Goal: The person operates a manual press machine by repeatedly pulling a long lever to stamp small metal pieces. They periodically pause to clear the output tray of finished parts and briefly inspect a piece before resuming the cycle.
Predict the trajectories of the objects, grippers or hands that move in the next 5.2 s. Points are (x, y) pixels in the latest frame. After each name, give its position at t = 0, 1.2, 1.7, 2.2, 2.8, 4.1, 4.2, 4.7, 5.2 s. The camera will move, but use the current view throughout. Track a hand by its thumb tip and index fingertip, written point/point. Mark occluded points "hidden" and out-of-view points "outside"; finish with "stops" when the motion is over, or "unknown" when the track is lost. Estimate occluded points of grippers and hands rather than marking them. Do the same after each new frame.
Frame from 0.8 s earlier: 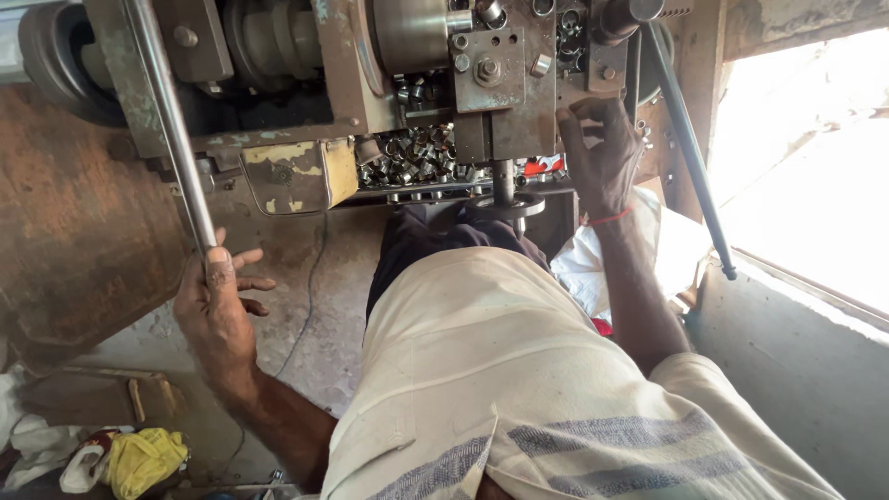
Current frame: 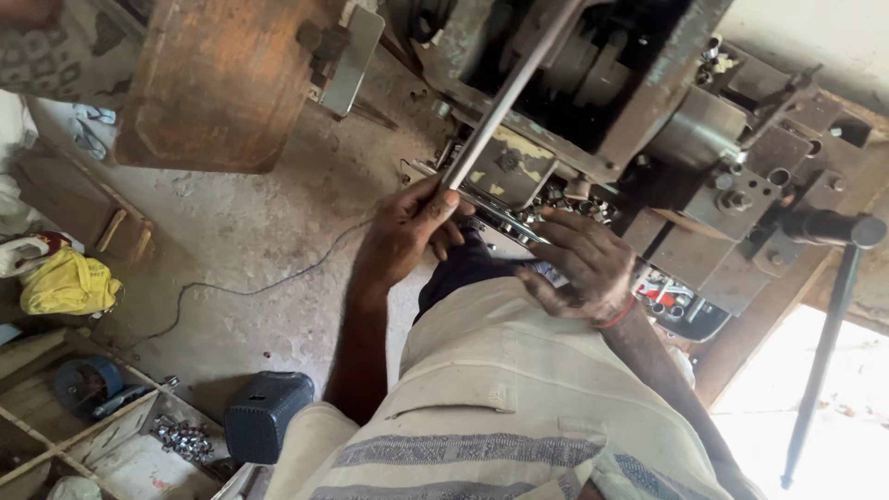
long steel lever: (507, 97) (563, 41) (564, 40) (568, 41) (580, 73) (554, 70) (544, 68) stops
metal handwheel: (634, 283) (634, 283) (634, 283) (634, 283) (634, 283) (606, 294) stops
left hand: (449, 193)/(463, 178) outside outside outside outside (520, 204)/(489, 168) (508, 197)/(484, 174) (494, 180)/(486, 178) (496, 180)/(484, 181)
right hand: (520, 260)/(539, 246) (416, 226)/(457, 218) (414, 224)/(455, 218) (419, 221)/(458, 213) (448, 216)/(468, 191) (596, 294)/(588, 294) (599, 302)/(591, 303) (570, 306)/(566, 292) (578, 299)/(577, 295)

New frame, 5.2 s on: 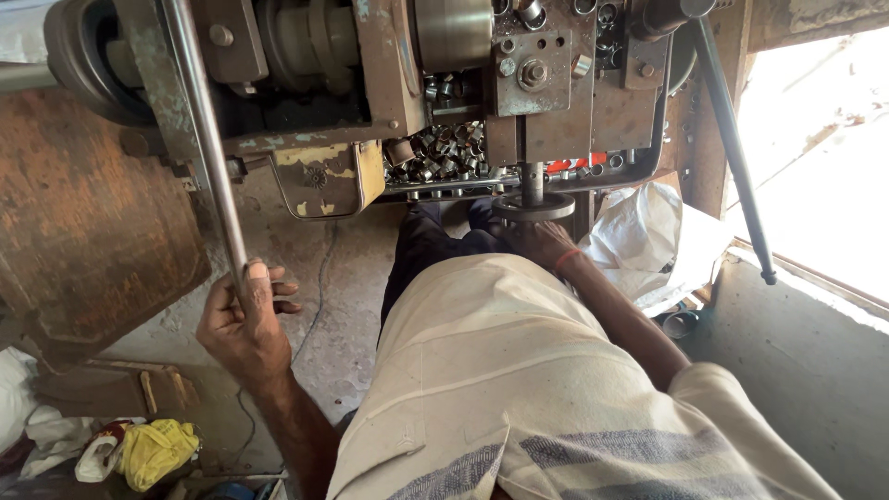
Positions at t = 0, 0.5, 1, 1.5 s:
long steel lever: (208, 136) (210, 141) (219, 147) (221, 151)
right hand: (507, 233)/(509, 226) (584, 121)/(617, 63) (569, 40)/(574, 14) (540, 22)/(534, 13)

